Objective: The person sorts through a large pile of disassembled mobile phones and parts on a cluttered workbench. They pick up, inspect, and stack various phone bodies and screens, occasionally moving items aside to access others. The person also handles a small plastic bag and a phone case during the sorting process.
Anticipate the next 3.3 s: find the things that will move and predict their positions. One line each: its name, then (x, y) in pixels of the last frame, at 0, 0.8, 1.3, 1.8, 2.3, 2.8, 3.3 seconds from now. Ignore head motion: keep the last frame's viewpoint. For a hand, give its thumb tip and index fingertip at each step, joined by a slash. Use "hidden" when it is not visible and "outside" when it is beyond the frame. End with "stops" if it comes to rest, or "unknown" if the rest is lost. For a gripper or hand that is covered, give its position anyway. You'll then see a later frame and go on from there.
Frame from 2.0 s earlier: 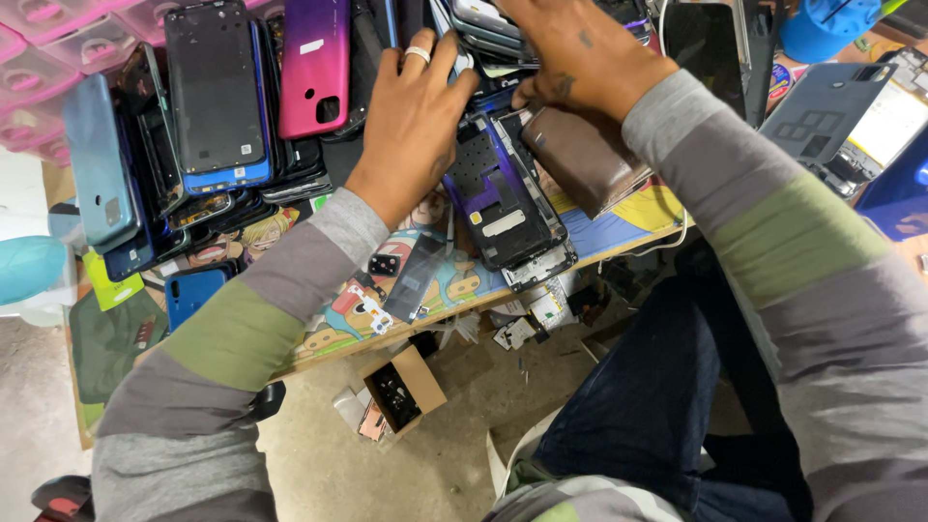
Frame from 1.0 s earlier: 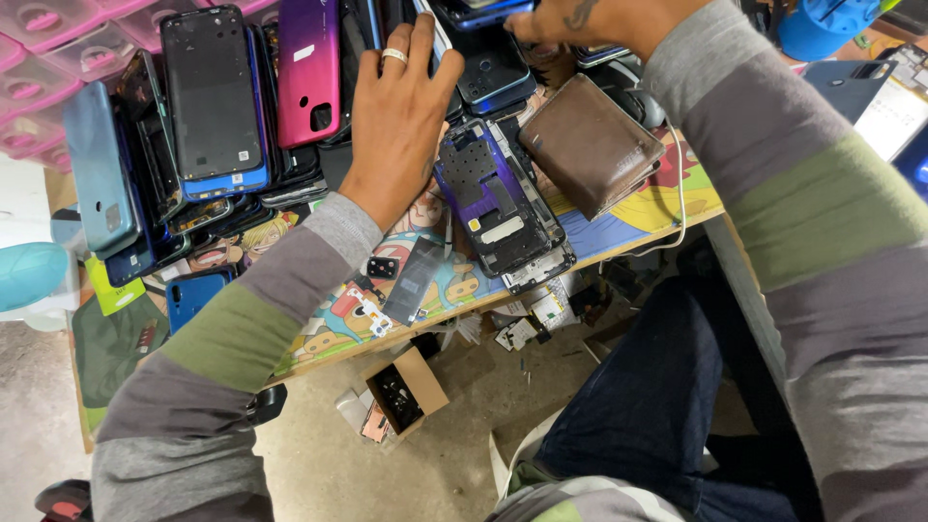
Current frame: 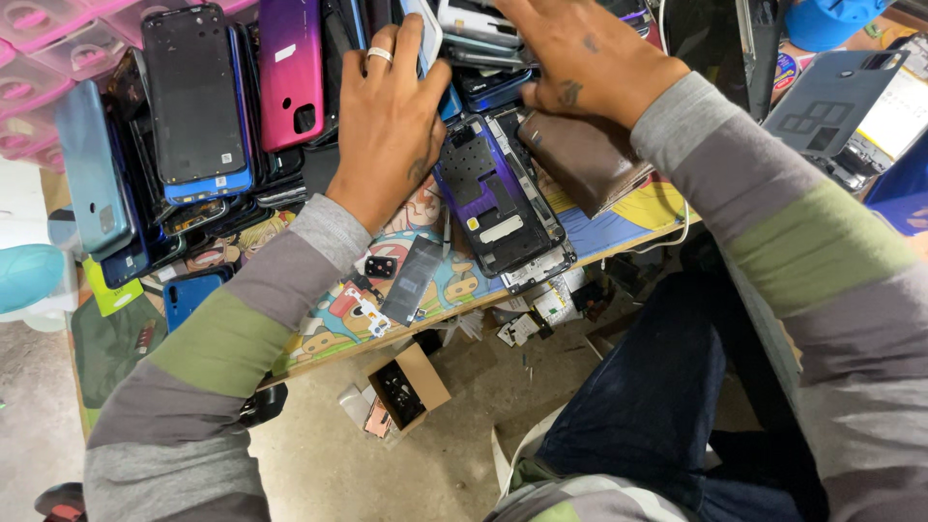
stack of phone frames with white top: (483, 29) (475, 9) (483, 26) outside (462, 4) (442, 42) (442, 42)
left hand: (432, 116)/(436, 79) (431, 113)/(435, 80) (433, 108)/(443, 78) (485, 111)/(470, 86) (312, 304)/(301, 298) (324, 306)/(314, 300) (332, 297)/(321, 292)
right hand: (529, 98)/outside (538, 31)/(558, 18) (525, 93)/outside (518, 76)/(480, 18) (517, 92)/outside (406, 343)/(380, 301) (408, 371)/(385, 336)

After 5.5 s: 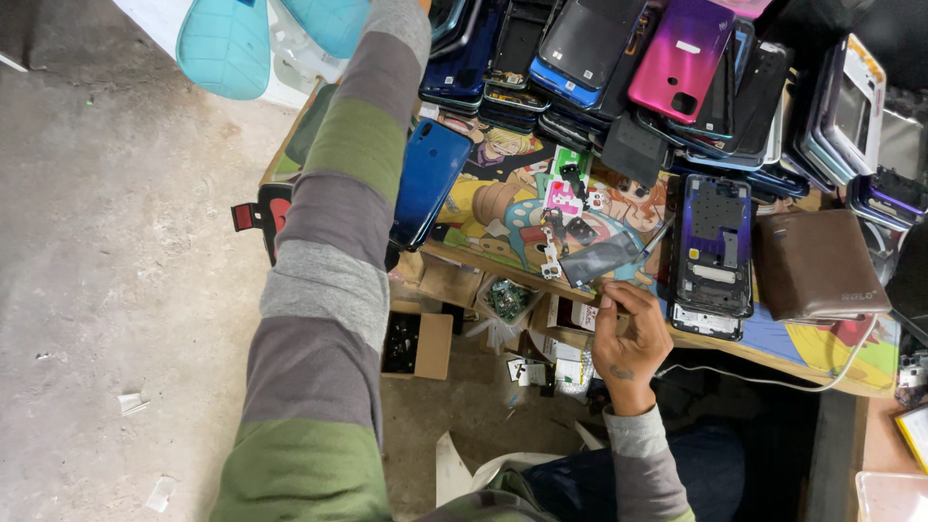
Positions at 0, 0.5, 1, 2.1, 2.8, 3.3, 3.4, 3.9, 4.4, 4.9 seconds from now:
right hand: (607, 294)/(612, 286) (607, 295)/(612, 286) (655, 354)/(665, 344) (649, 425)/(658, 411) (635, 413)/(645, 397) (630, 385)/(650, 367) (624, 384)/(657, 372) (606, 369)/(657, 337) (592, 372)/(658, 329) (673, 371)/(774, 355)

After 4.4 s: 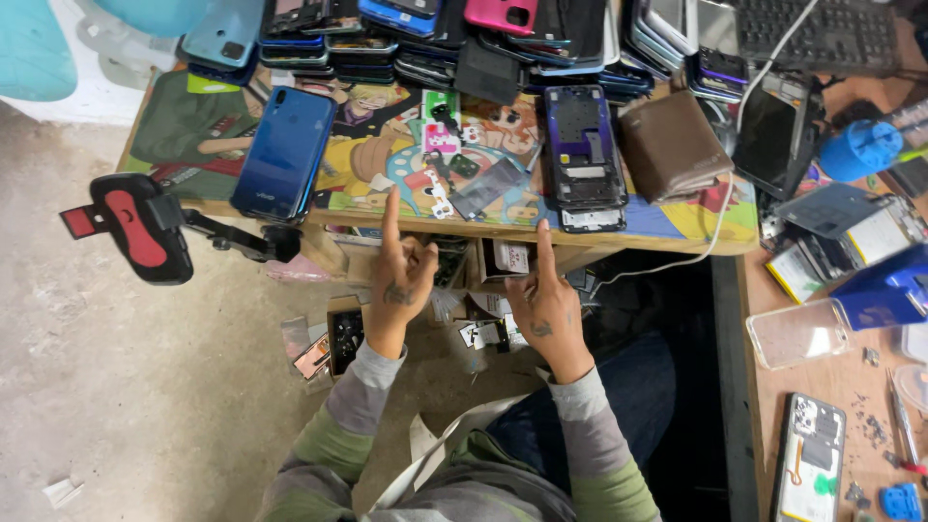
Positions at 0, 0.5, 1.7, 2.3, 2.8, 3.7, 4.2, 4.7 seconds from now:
left hand: (431, 244)/(384, 189) (441, 238)/(390, 186) (699, 283)/(713, 267) (835, 397)/(857, 389) outside outside outside outside
right hand: (511, 283)/(551, 222) (578, 257)/(648, 210) (682, 354)/(701, 329) (824, 435)/(863, 414) (898, 443)/outside outside outside outside

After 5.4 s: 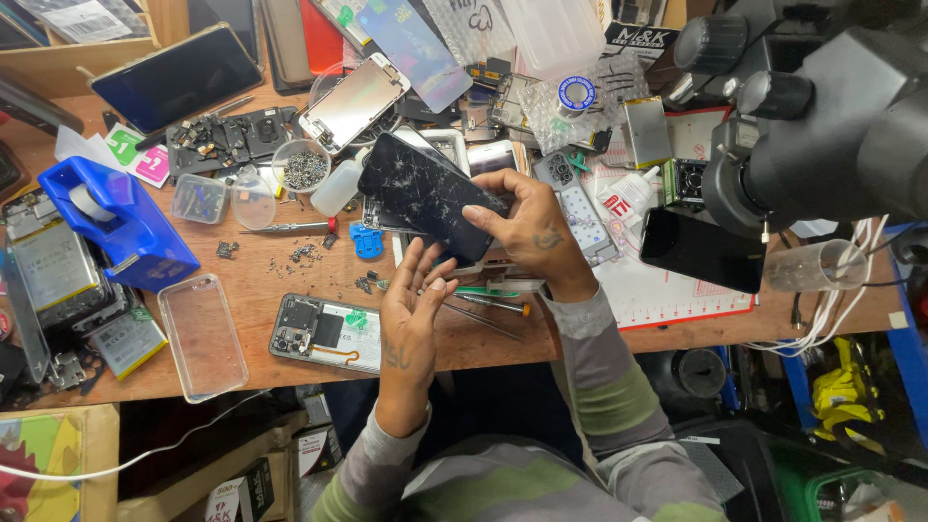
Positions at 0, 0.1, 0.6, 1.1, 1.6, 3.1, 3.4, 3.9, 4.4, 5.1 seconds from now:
cracked black phone screen: (431, 199) (426, 199) (367, 299) (361, 308) (359, 314) (360, 323) (357, 327) (347, 327) (295, 353) (295, 368)
glossy black phone screen: hidden hidden (413, 208) (413, 208) (413, 208) (413, 208) (413, 208) (413, 208) (427, 183) (434, 182)
translucent plastic box: (555, 35) (555, 35) (555, 35) (555, 35) (555, 35) (517, 33) (547, 33) (543, 93) stops
bubble wrap bag with handwriting: (473, 26) (473, 26) (473, 26) (473, 26) (482, 43) (458, 39) (458, 39) hidden hidden hidden
left hand: (438, 280)/(420, 240) (431, 282)/(413, 243) (364, 314)/(371, 295) (355, 326)/(362, 309) (356, 326)/(362, 322) (353, 337)/(370, 330) (350, 340)/(359, 325) (336, 345)/(349, 333) (283, 375)/(288, 354) (285, 393)/(290, 367)
right hand: (467, 213)/(469, 187) (470, 220)/(469, 193) (422, 327)/(418, 297) (458, 242)/(456, 232) (473, 110)/(491, 106) (534, 41)/(539, 45) (491, 51)/(500, 54) (437, 236)/(457, 159) (451, 222)/(465, 133) (453, 226)/(457, 142)

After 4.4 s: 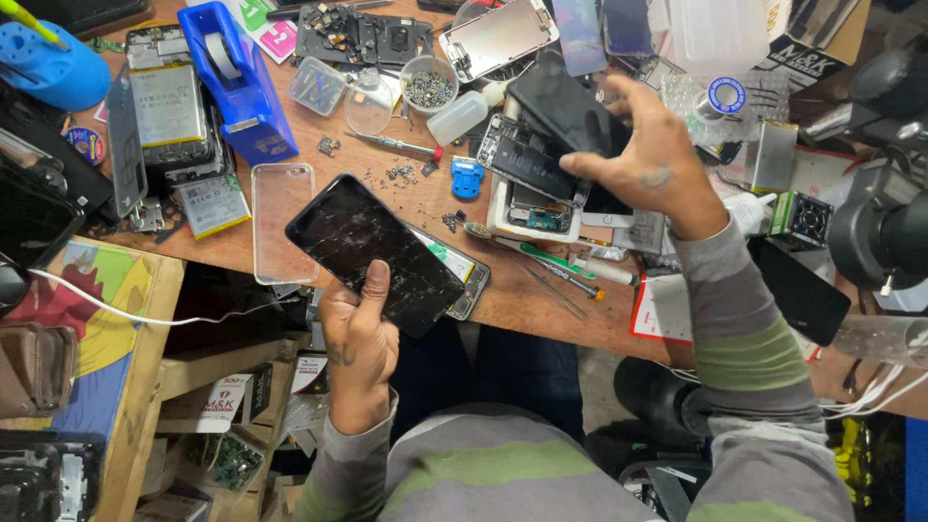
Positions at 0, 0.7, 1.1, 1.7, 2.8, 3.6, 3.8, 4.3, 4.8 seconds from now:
cracked black phone screen: (374, 254) (374, 269) (387, 255) (426, 243) (481, 261) (478, 248) (489, 233) (504, 194) (500, 224)
glossy black phone screen: (568, 113) (559, 119) (555, 146) stops
left hand: (376, 262)/(381, 246) (376, 278)/(382, 258) (391, 263)/(386, 234) (430, 249)/(427, 232) (419, 252)/(439, 233) (483, 259)/(485, 247) (494, 241)/(496, 229) (510, 209)/(508, 205) (497, 243)/(500, 239)
right hand: (567, 165)/(610, 77) (562, 173)/(595, 86) (569, 179)/(584, 109) outside (532, 287)/(517, 274) (523, 283)/(514, 266) (552, 277)/(536, 254) (628, 286)/(619, 259) (577, 317)/(568, 285)

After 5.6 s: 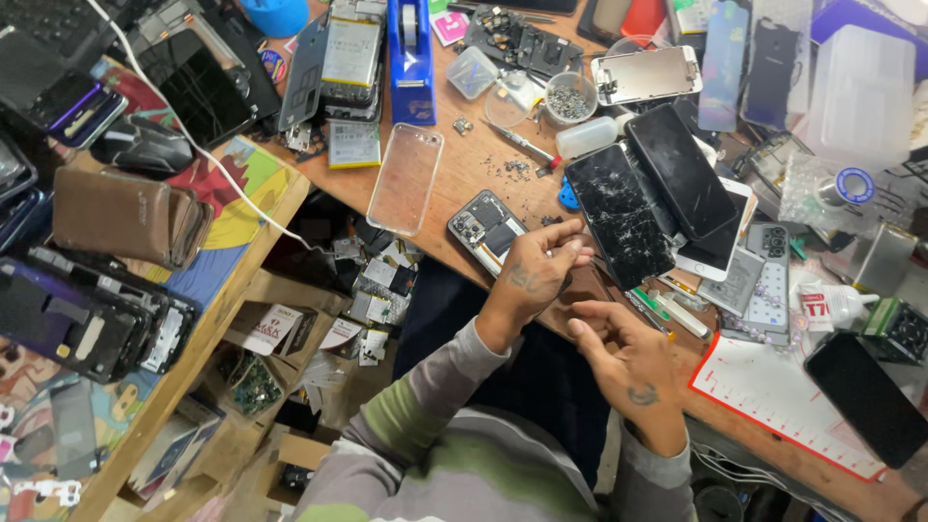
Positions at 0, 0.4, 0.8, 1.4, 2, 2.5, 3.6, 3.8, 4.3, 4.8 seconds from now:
left hand: (580, 238)/(585, 221) (478, 273)/(486, 257) (458, 309)/(470, 300) (475, 325)/(480, 316) (383, 368)/(391, 349) (364, 470)/(363, 466) (255, 477)/(239, 479) (256, 459)/(240, 474) (280, 461)/(271, 475) (262, 454)/(253, 462)
right hand: (575, 324)/(575, 307) (506, 312)/(520, 270) (479, 313)/(496, 272) (489, 331)/(528, 264) (364, 376)/(360, 322) (289, 493)/(257, 456) (294, 456)/(267, 424) (307, 440)/(290, 415) (325, 423)/(311, 399) (277, 446)/(269, 412)

